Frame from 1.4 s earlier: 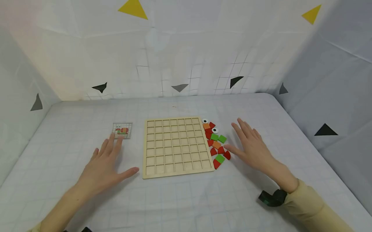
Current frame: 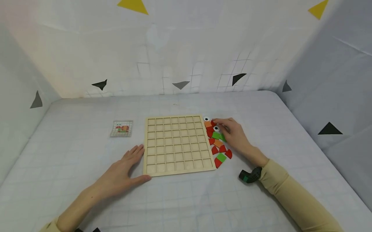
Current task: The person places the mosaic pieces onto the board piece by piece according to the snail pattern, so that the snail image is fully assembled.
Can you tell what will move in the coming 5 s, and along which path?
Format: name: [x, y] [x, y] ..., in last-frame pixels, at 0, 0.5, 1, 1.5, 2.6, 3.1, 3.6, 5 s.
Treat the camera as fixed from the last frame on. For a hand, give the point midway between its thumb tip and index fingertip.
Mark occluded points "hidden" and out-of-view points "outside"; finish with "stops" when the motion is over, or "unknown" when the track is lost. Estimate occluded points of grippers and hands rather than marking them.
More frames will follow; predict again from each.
red quarter-circle tile: [213, 123] [216, 126] [215, 126] [215, 127] [210, 125] [196, 130] [192, 132] [191, 132]
right hand: [220, 124] [222, 125] [219, 126] [219, 127] [214, 126] [201, 130] [196, 132] [196, 130]

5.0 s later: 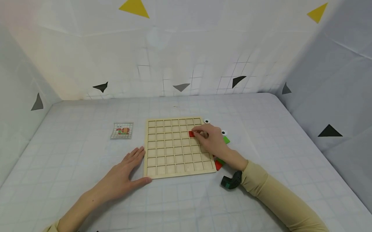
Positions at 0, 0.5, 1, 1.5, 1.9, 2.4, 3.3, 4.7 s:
orange square tile: [208, 126] [208, 126] [208, 126] [208, 127] [208, 126] [208, 126] [210, 126] [192, 132]
right hand: [197, 132] [210, 125] [216, 126] [215, 127] [216, 127] [216, 126] [217, 126] [198, 131]

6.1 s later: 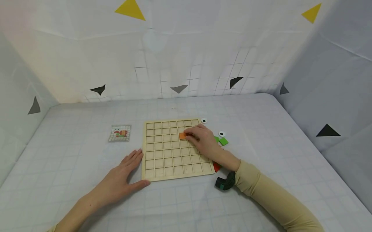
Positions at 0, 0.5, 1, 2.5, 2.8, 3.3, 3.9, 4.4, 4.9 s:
red quarter-circle tile: [207, 133] [207, 133] [207, 133] [207, 131] [208, 133] [208, 131] [195, 136] [194, 138] [192, 142]
right hand: [188, 135] [188, 135] [205, 123] [212, 131] [212, 132] [213, 131] [201, 136] [198, 139] [196, 142]

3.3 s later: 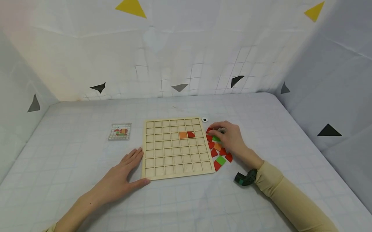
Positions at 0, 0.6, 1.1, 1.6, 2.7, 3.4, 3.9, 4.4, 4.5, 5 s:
red quarter-circle tile: [209, 130] [196, 135] [194, 137] [192, 141] stops
right hand: [213, 131] [202, 135] [199, 138] [197, 141] [197, 138] [217, 135] [224, 145] [223, 147] [223, 146] [224, 142]

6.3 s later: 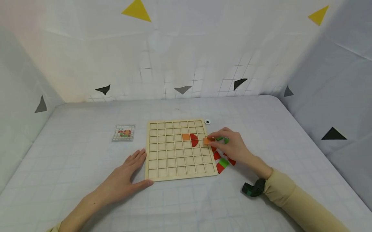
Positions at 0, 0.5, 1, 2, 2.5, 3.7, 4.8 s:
orange square tile: [208, 141] [194, 141] [187, 143] stops
right hand: [212, 142] [199, 142] [192, 144] [192, 144] [204, 132] [217, 140] [218, 140]

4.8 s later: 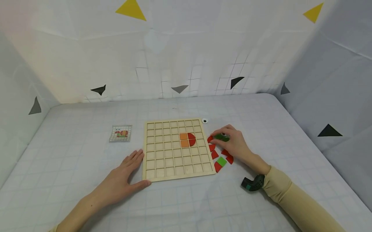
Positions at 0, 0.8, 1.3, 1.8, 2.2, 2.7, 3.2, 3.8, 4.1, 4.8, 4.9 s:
red quarter-circle tile: [210, 139] [188, 138] [177, 138] stops
right hand: [216, 139] [194, 138] [182, 137] [181, 137] [181, 137] [182, 135] [203, 126] [221, 139] [220, 143] [219, 148] [219, 148]

